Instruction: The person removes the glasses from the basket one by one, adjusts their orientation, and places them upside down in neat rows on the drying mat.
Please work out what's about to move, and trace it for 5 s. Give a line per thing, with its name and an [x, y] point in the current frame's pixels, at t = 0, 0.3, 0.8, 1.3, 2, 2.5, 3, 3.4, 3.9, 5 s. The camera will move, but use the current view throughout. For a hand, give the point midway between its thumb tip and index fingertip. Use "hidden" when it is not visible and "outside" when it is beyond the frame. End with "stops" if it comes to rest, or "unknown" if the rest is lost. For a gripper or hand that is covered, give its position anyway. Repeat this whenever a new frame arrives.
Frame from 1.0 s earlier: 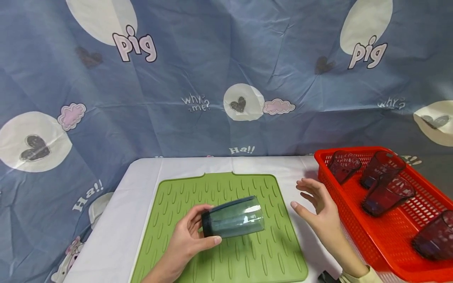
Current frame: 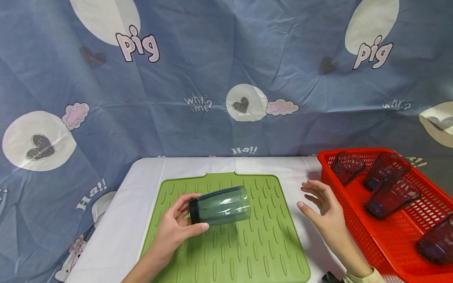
smoky blue translucent glass: [220, 207] [213, 202] [205, 196] [197, 191] [188, 185] [182, 184] [177, 184] [172, 182] [169, 179] [169, 178]
left hand: [199, 210] [193, 206] [185, 200] [175, 194] [167, 191] [162, 187] [154, 184] [149, 183] [147, 179] [152, 173]

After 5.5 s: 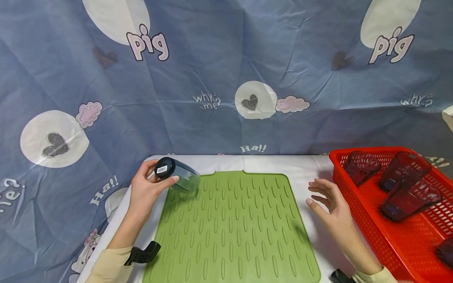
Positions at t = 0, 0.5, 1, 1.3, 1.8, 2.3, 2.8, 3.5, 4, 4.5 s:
smoky blue translucent glass: [178, 175] [180, 178] [181, 180] [181, 182] stops
left hand: [165, 169] [169, 169] [173, 170] [173, 172] [175, 172] [175, 173] [174, 174] [168, 173] [165, 176] [168, 177]

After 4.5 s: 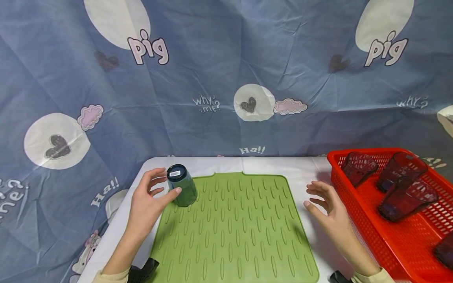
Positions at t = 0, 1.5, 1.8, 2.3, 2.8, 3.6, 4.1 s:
left hand: [168, 178] [221, 213] [222, 215] [222, 216] [222, 217] stops
right hand: [304, 192] [297, 196] [293, 201] [292, 208] [304, 211] [343, 215] [364, 210]

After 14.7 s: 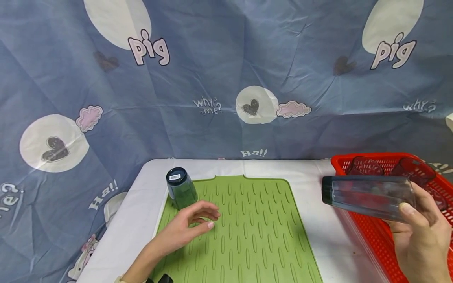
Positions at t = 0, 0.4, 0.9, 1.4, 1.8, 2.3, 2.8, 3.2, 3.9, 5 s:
smoky blue translucent glass: [369, 196] [360, 193] [347, 193] [333, 195] [326, 197] [314, 199] [300, 203] [291, 208] [276, 221] [263, 231]
left hand: [211, 217] [211, 216] [212, 216] [214, 213] [215, 213] [221, 217] [223, 217] [226, 220] [233, 226] [240, 231]
right hand: [395, 192] [387, 189] [374, 186] [360, 188] [351, 189] [337, 192] [322, 198] [314, 202] [296, 213] [283, 223]

